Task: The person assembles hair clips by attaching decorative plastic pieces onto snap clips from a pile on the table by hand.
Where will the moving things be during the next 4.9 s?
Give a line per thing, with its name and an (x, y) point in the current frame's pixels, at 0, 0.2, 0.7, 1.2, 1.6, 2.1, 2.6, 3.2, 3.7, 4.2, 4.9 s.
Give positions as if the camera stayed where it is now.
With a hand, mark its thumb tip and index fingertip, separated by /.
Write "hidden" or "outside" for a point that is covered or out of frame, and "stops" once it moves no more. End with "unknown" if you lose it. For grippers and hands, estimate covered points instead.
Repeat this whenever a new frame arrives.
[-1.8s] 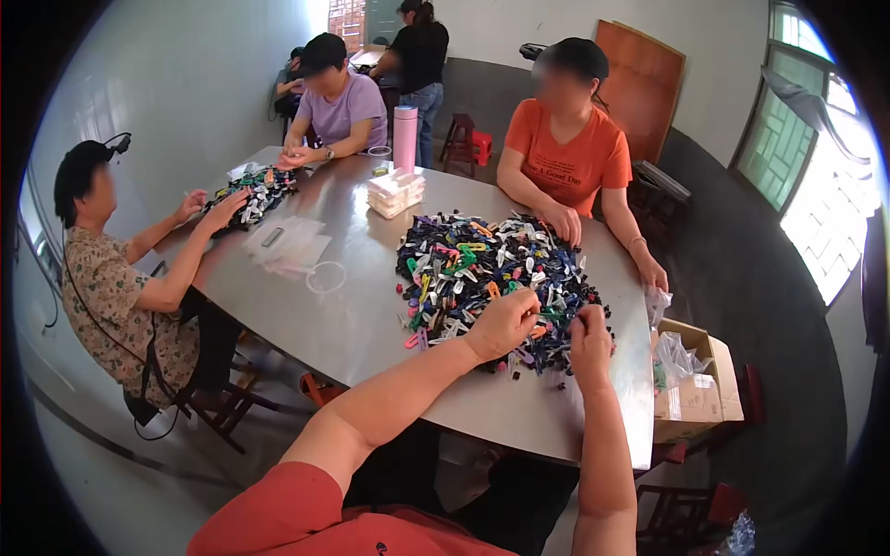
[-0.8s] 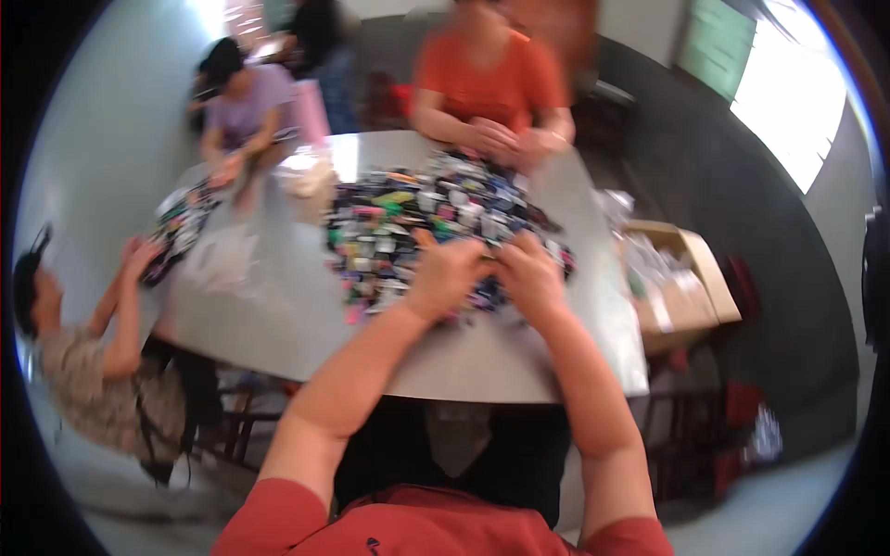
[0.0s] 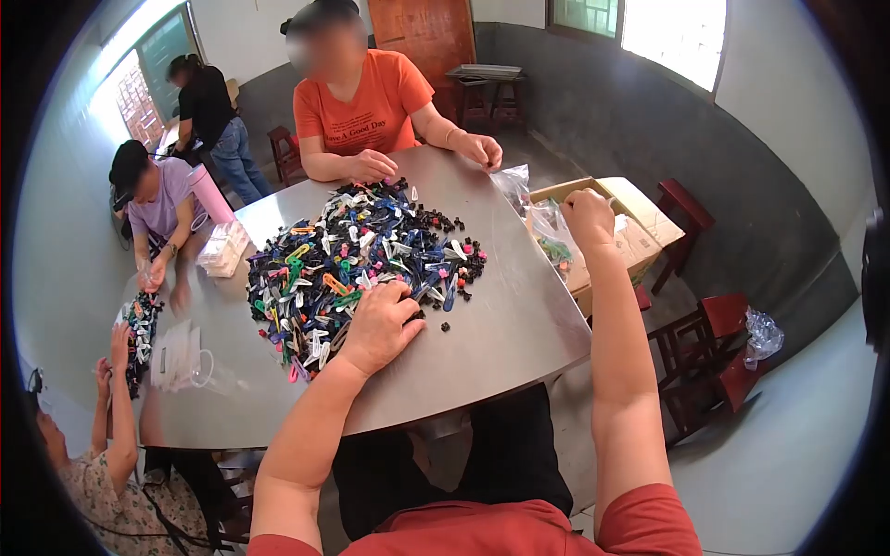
pink oval hair clip: hidden hidden hidden hidden hidden hidden hidden hidden (368, 286) (378, 256) (374, 256)
purple oval hair clip: hidden hidden hidden hidden hidden hidden hidden hidden (400, 314) (398, 282) (393, 285)
left hand: (422, 326)/(414, 312) (416, 320)/(410, 315) (391, 299)/(387, 294) (393, 305)/(386, 290) (432, 317)/(410, 291) (437, 317)/(423, 289) (416, 296)/(420, 275) (395, 278)/(384, 272) (405, 332)/(391, 303) (393, 281)/(390, 259) (394, 294)/(396, 281)
right hand: (566, 204)/(568, 202) (553, 201)/(557, 201) (433, 244)/(427, 238) (403, 276)/(396, 269) (415, 277)/(414, 273) (418, 267)/(413, 261) (411, 258)/(410, 252) (406, 259)/(404, 253) (406, 259)/(405, 255) (402, 266)/(397, 260) (400, 283)/(390, 274)

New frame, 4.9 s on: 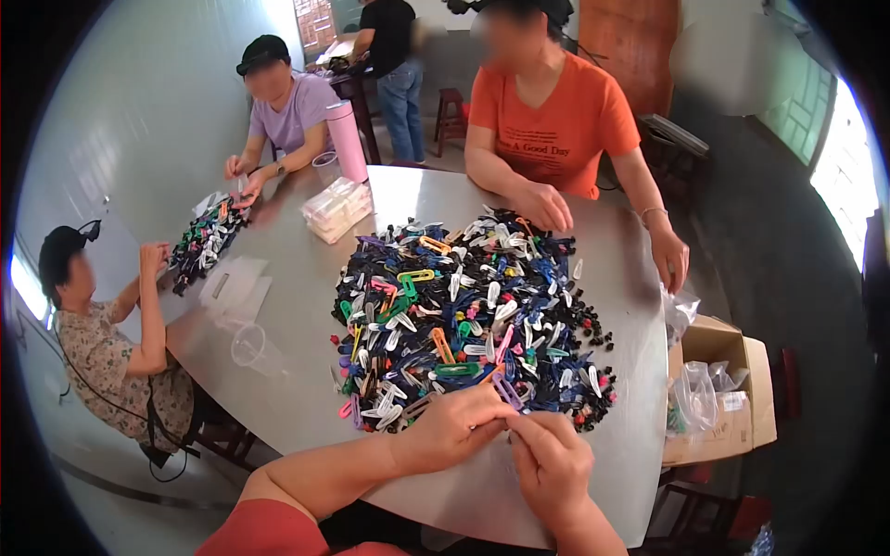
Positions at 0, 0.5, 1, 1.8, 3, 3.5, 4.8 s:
pink oval hair clip: (503, 343) (503, 343) (503, 343) (503, 343) hidden hidden (510, 382)
left hand: (504, 425)/(515, 414) (504, 426)/(508, 414) (482, 413)/(485, 409) (517, 415)/(511, 405) (504, 405)/(528, 380) (510, 404)/(518, 400) (514, 429)/(516, 429)
right hand: (519, 432)/(515, 420) (515, 430)/(511, 419) (504, 409)/(504, 401) (530, 404)/(538, 409) (527, 405)/(521, 393) (718, 385)/(720, 380) (658, 375)/(661, 369)

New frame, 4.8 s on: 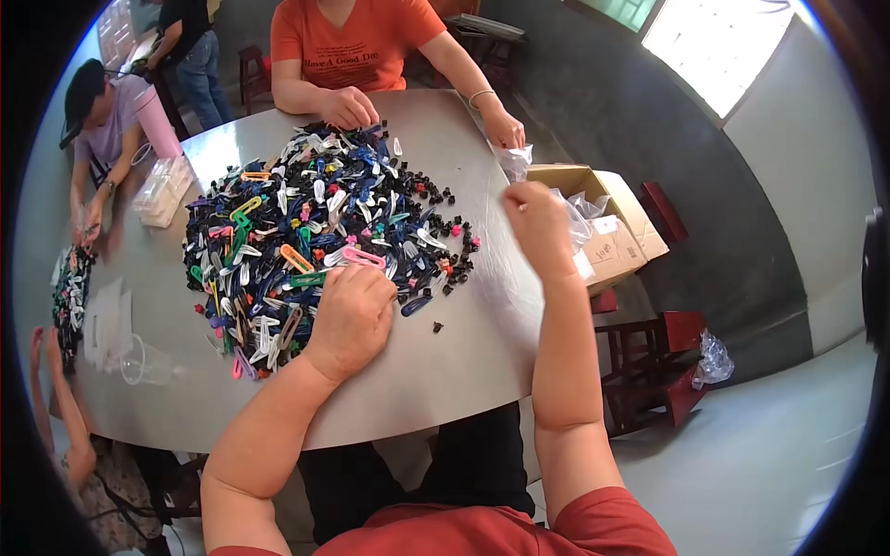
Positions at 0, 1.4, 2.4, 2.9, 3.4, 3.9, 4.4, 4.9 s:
pink oval hair clip: (363, 257) (331, 256) hidden hidden hidden hidden hidden hidden
small white hair clip: hidden hidden (384, 254) (497, 212) (580, 186) hidden hidden hidden
left hand: (387, 299)/(388, 297) (391, 292)/(380, 240) (367, 282)/(375, 262) (363, 285)/(357, 250) (372, 290)/(368, 279) (365, 278)/(362, 272) (383, 326)/(375, 311) (382, 305)/(375, 304)
right hand: (507, 201)/(508, 196) (387, 266)/(384, 257) (402, 250)/(394, 245) (414, 242)/(404, 239) (588, 185)/(584, 181) (522, 187)/(524, 180) (434, 245)/(437, 238) (425, 243)/(423, 240)

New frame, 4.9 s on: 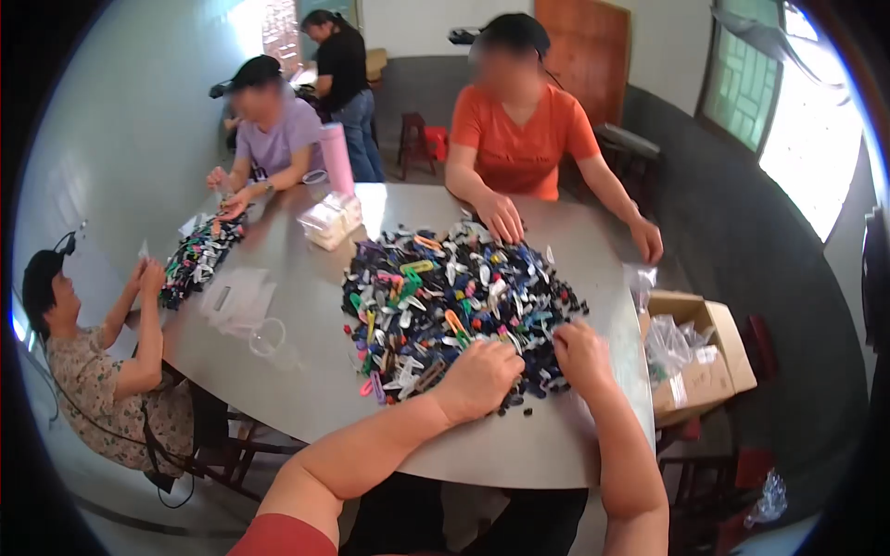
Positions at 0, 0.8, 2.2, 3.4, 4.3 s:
left hand: (516, 379)/(510, 376) (499, 356)/(516, 328) (509, 365)/(517, 357) (507, 377)/(514, 340) (525, 348)/(521, 327)
right hand: (561, 340)/(558, 338) (555, 338)/(552, 334) (670, 342)/(679, 339) (576, 377)/(579, 343) (540, 358)/(537, 335)

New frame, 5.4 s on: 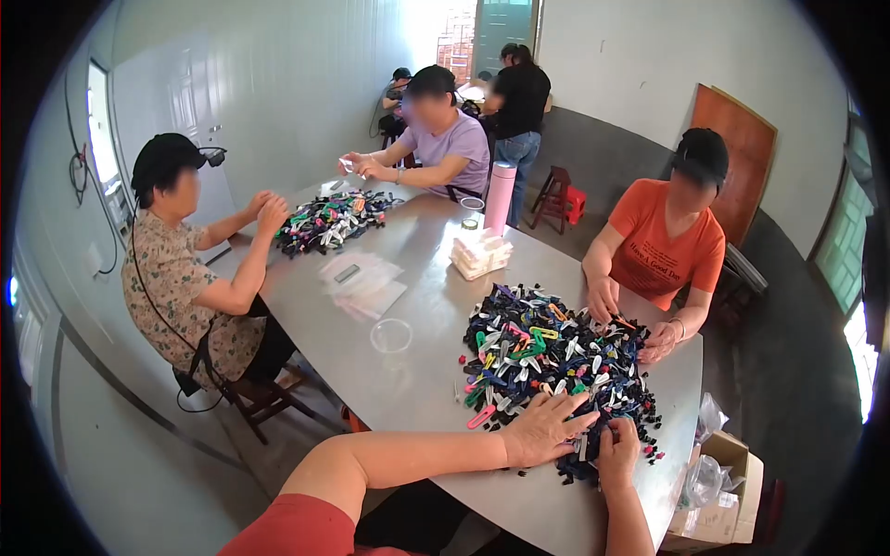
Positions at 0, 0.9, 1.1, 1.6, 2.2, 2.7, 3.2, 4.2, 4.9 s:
orange oval hair clip: (561, 419) (561, 419) (558, 421) (550, 425) stops
pink oval hair clip: hidden hidden hidden hidden (580, 423) (580, 425) (586, 434) (601, 451) hidden
left hand: (570, 454)/(595, 412) (555, 261)/(541, 233) (579, 466)/(595, 424) (581, 442)/(586, 434) (578, 493)/(606, 442) (578, 460)/(580, 455) (587, 457)/(604, 437) (592, 468)/(605, 457) (592, 497)/(617, 486)
right hand: (607, 430)/(608, 428) (605, 430)/(607, 427) (607, 430)/(608, 426) (610, 433)/(611, 429) (608, 433)/(612, 428) (602, 438)/(606, 431) (616, 433)/(617, 426) (724, 466)/(725, 469) (649, 434)/(649, 424)

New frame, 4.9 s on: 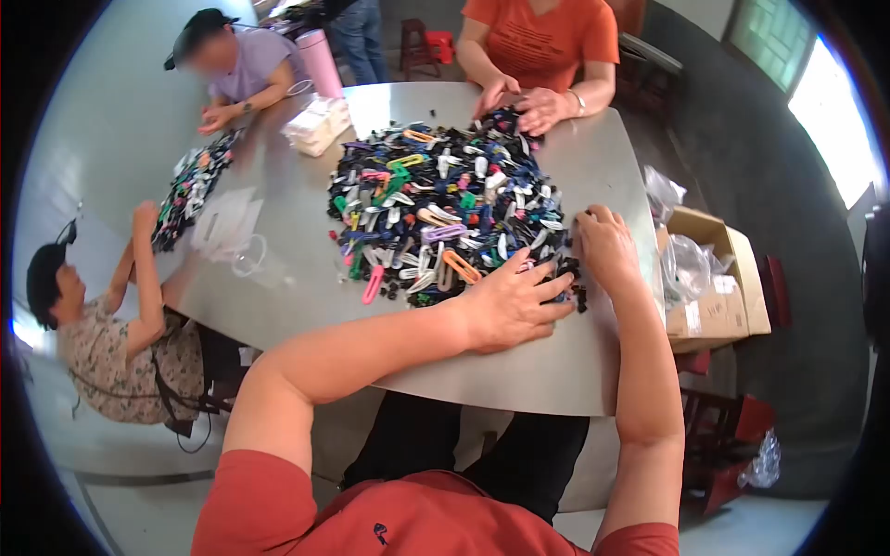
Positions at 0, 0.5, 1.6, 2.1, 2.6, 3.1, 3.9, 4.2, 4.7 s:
orange oval hair clip: (460, 265) hidden (505, 286) (501, 292) (501, 292) (501, 292) hidden hidden (549, 300)
left hand: (547, 329)/(572, 304) (492, 321)/(495, 257) (485, 301)/(488, 264) (431, 321)/(405, 252) (445, 369)/(437, 321) (355, 389)/(341, 345) (307, 395)/(285, 351) (306, 408)/(282, 368) (360, 398)/(337, 352)
right hand: (588, 227)/(584, 215) (570, 240)/(561, 225) (531, 249)/(535, 229) (576, 224)/(576, 217) (613, 207)/(618, 207) (570, 257)/(566, 254) (495, 309)/(494, 280) (526, 305)/(521, 288) (560, 320)/(579, 287)

